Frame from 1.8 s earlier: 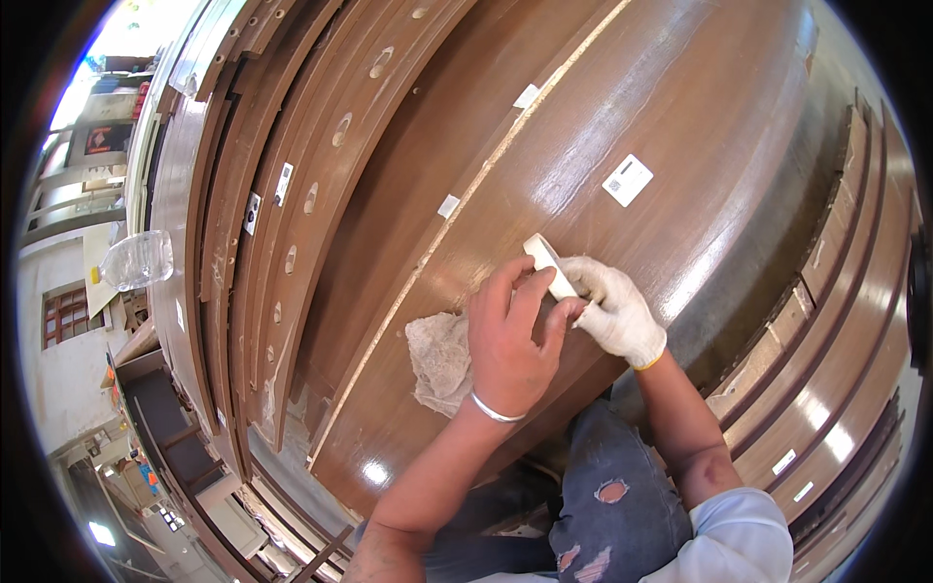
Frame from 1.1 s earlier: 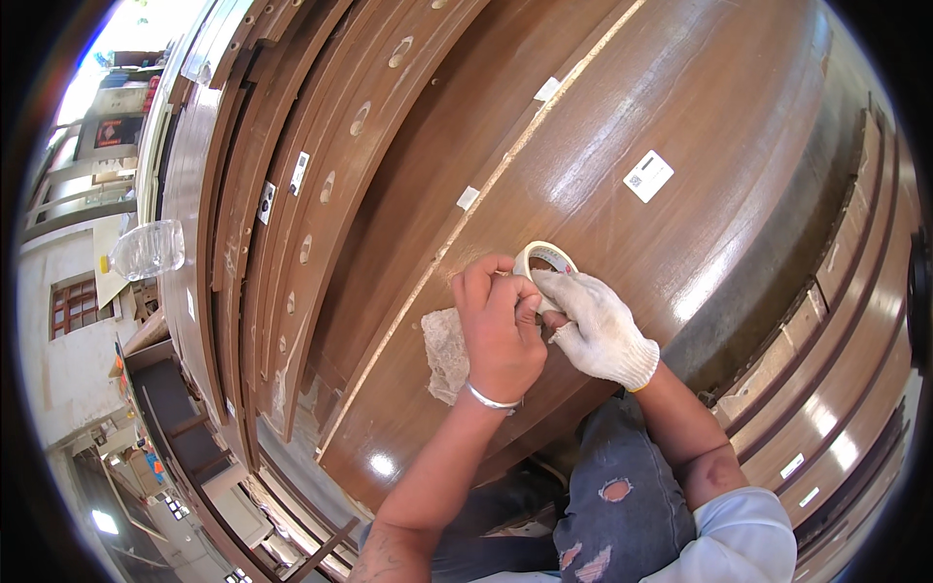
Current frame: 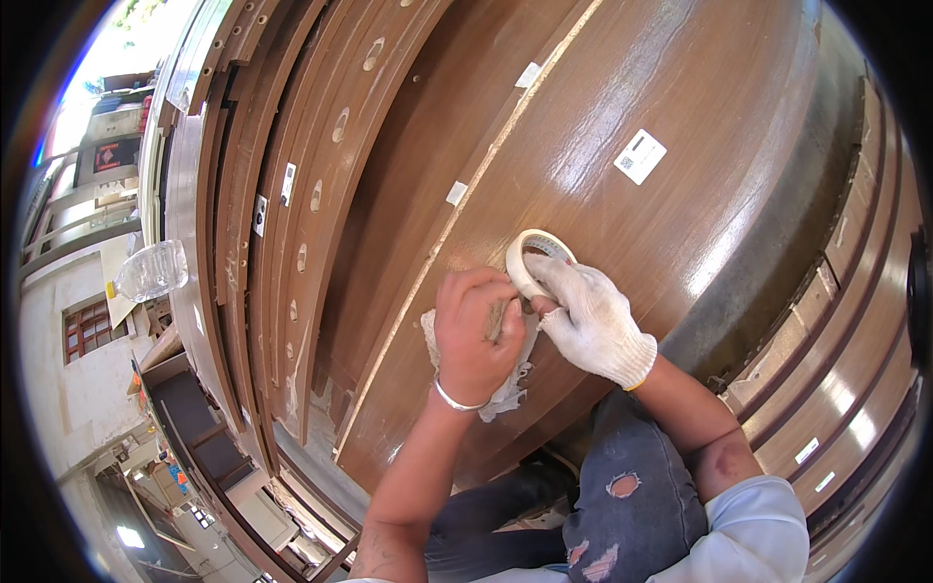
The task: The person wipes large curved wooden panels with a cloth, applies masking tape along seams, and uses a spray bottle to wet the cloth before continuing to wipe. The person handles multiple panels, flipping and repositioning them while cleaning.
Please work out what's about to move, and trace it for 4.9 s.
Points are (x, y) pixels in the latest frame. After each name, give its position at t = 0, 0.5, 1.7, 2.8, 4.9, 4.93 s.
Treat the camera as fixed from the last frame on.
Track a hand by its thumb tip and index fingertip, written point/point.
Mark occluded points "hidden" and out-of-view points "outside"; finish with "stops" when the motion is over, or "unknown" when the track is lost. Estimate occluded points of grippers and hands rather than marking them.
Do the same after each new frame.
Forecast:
masking tape roll: (541, 264) (544, 265) (583, 241) (582, 249) stops
left hand: (518, 306)/(511, 290) (520, 300)/(520, 291) (486, 161)/(486, 164) (484, 145)/(478, 147) (485, 153)/(463, 136) (484, 151)/(464, 129)
right hand: (542, 304)/(533, 263) (543, 305)/(535, 270) (618, 212)/(593, 219) (614, 221)/(590, 227) (623, 214)/(592, 216) (621, 211)/(591, 214)

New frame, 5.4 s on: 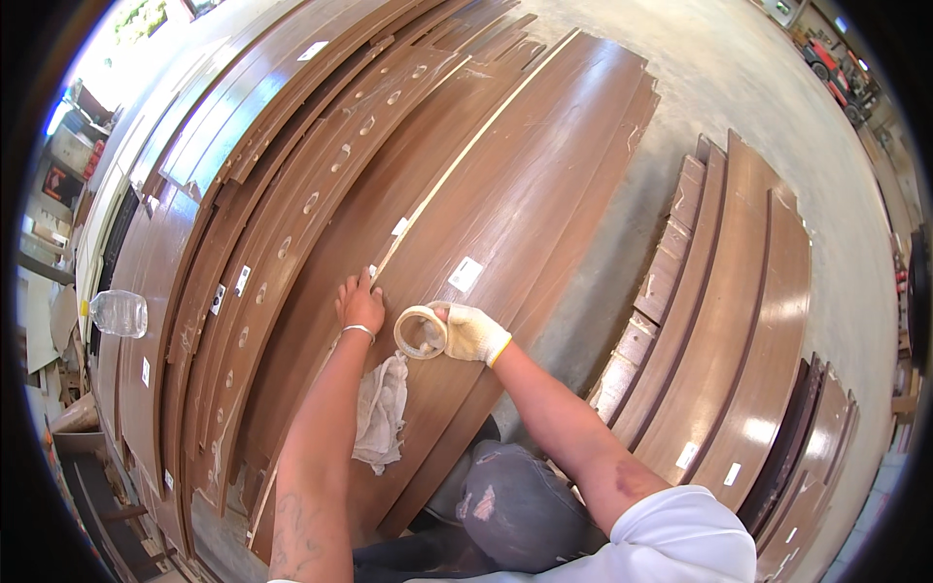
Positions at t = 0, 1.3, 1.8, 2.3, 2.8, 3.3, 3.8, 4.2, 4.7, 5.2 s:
masking tape roll: (420, 332) (336, 217) hidden hidden hidden hidden outside (682, 15) (629, 101) (618, 114)
left hand: (379, 292)/(367, 272) (280, 311)/(248, 214) unknown
right hand: (438, 306)/(424, 310) (366, 376)/(318, 261) unknown

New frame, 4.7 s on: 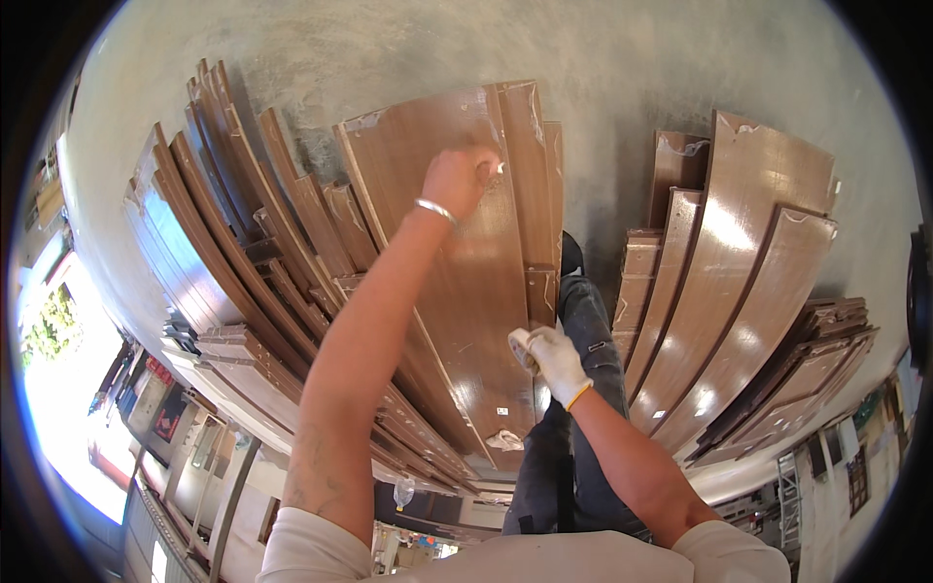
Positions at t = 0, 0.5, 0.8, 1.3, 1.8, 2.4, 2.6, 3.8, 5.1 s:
masking tape roll: (523, 348) (518, 357) (515, 355) (511, 352) (510, 351) (516, 351) (522, 352) (473, 461) (380, 469)
long brown wooden panel: (474, 328) (474, 328) (474, 328) (474, 328) (474, 328) (474, 328) (474, 328) (474, 328) (519, 379)
small piece of masking tape: (499, 169) (496, 141) (499, 140) (497, 139) (500, 139) (497, 133) (497, 135) (497, 135) hidden
left hand: (484, 167)/(493, 165) (480, 137)/(483, 133) (481, 136)/(480, 137) (483, 131)/(482, 136) (484, 135)/(484, 133) (488, 141)/(468, 119) (495, 143)/(472, 119) (521, 425)/(520, 423) (535, 410)/(545, 401)
right hand: (530, 336)/(523, 345) (526, 347)/(522, 355) (526, 349)/(520, 355) (521, 346)/(515, 352) (520, 344)/(516, 351) (524, 345)/(522, 352) (529, 346)/(525, 354) (525, 405)/(524, 402) (515, 416)/(511, 415)

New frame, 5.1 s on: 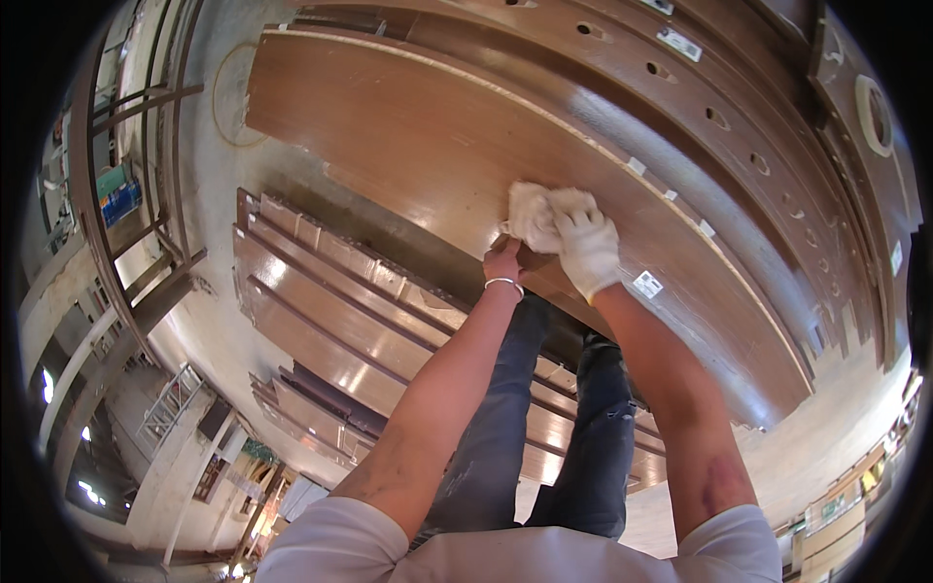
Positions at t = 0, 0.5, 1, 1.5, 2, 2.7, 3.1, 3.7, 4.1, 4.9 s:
off-white cloth rag: (545, 214) (691, 403) (745, 405) (760, 403) (744, 430) (788, 360) (708, 367) (781, 370) (801, 267) (752, 238)
long brown wooden panel: (539, 182) (539, 245) (543, 239) (570, 240) (558, 332) (640, 291) (622, 257) (521, 215) stops
left hand: (518, 233)/(512, 239) (499, 275)/(500, 272) (493, 297)/(495, 302) (551, 308)/(580, 276) (495, 342)/(528, 325) (566, 192)/(573, 175) (586, 158)/(593, 144) unknown
right hand: (571, 238)/(562, 218) (696, 399)/(685, 391) (742, 404)/(742, 400) (761, 402)/(762, 393) (739, 430)/(737, 425) (781, 363)/(776, 354) (701, 373)/(702, 357) (755, 427)/(768, 351) (783, 296)/(781, 252) (732, 264)/(699, 259)

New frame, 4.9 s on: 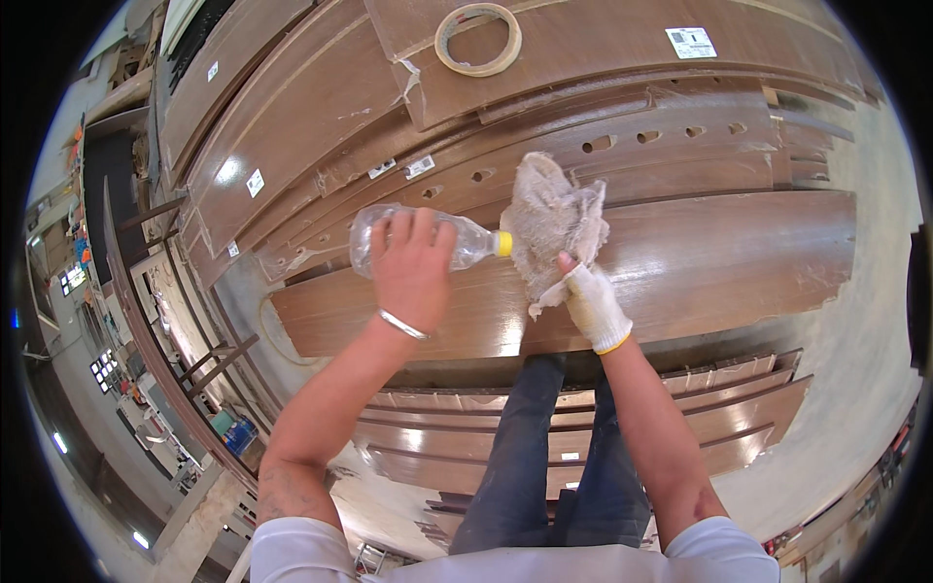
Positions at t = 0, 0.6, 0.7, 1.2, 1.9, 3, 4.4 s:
off-white cloth rag: (554, 226) (567, 281) (633, 280) (636, 227) (842, 193) (704, 311) (287, 290)
clear plastic bottle with yellow cap: (423, 240) (255, 143) (260, 115) (263, 107) stops
left hand: (438, 254)/(446, 234) (266, 154)/(244, 154) (258, 134)/(240, 131) (365, 277)/(352, 263) (713, 248)/(688, 181) (736, 254)/(714, 194) (399, 328)/(367, 327)
right hand: (560, 256)/(549, 269) (601, 286)/(586, 273) (650, 288)/(642, 280) (645, 234)/(633, 214) (840, 198)/(847, 187) (704, 324)/(708, 306) (292, 294)/(283, 289)

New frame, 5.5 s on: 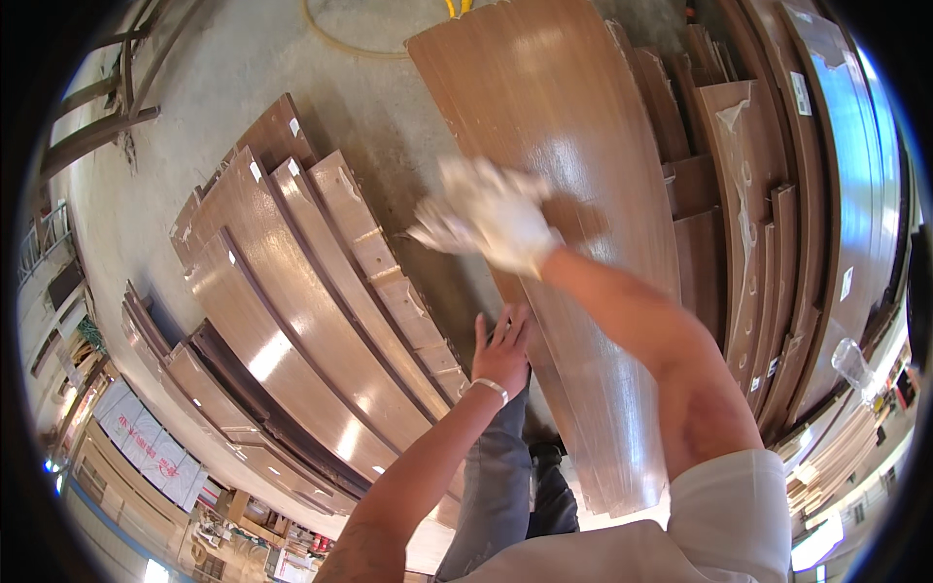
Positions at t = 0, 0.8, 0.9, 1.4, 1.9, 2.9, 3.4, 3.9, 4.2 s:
off-white cloth rag: (474, 207) (563, 400) (581, 450) (590, 460) (622, 480) (657, 392) (567, 343) (633, 402) (729, 488)
left hand: (524, 356)/(527, 320) (479, 344)/(481, 319) (514, 377)/(523, 349) (541, 396)/(537, 378) (536, 377)/(532, 369) (529, 426)/(530, 417) (475, 394)/(479, 377) (468, 430)/(475, 417) (498, 473)/(501, 454)
right hand: (462, 220)/(462, 202) (546, 394)/(546, 367) (571, 459)/(573, 440) (577, 466)/(577, 467) (619, 479)/(622, 477) (657, 395)/(670, 399) (567, 366)/(555, 345) (637, 423)/(629, 402) (734, 521)/(738, 459)

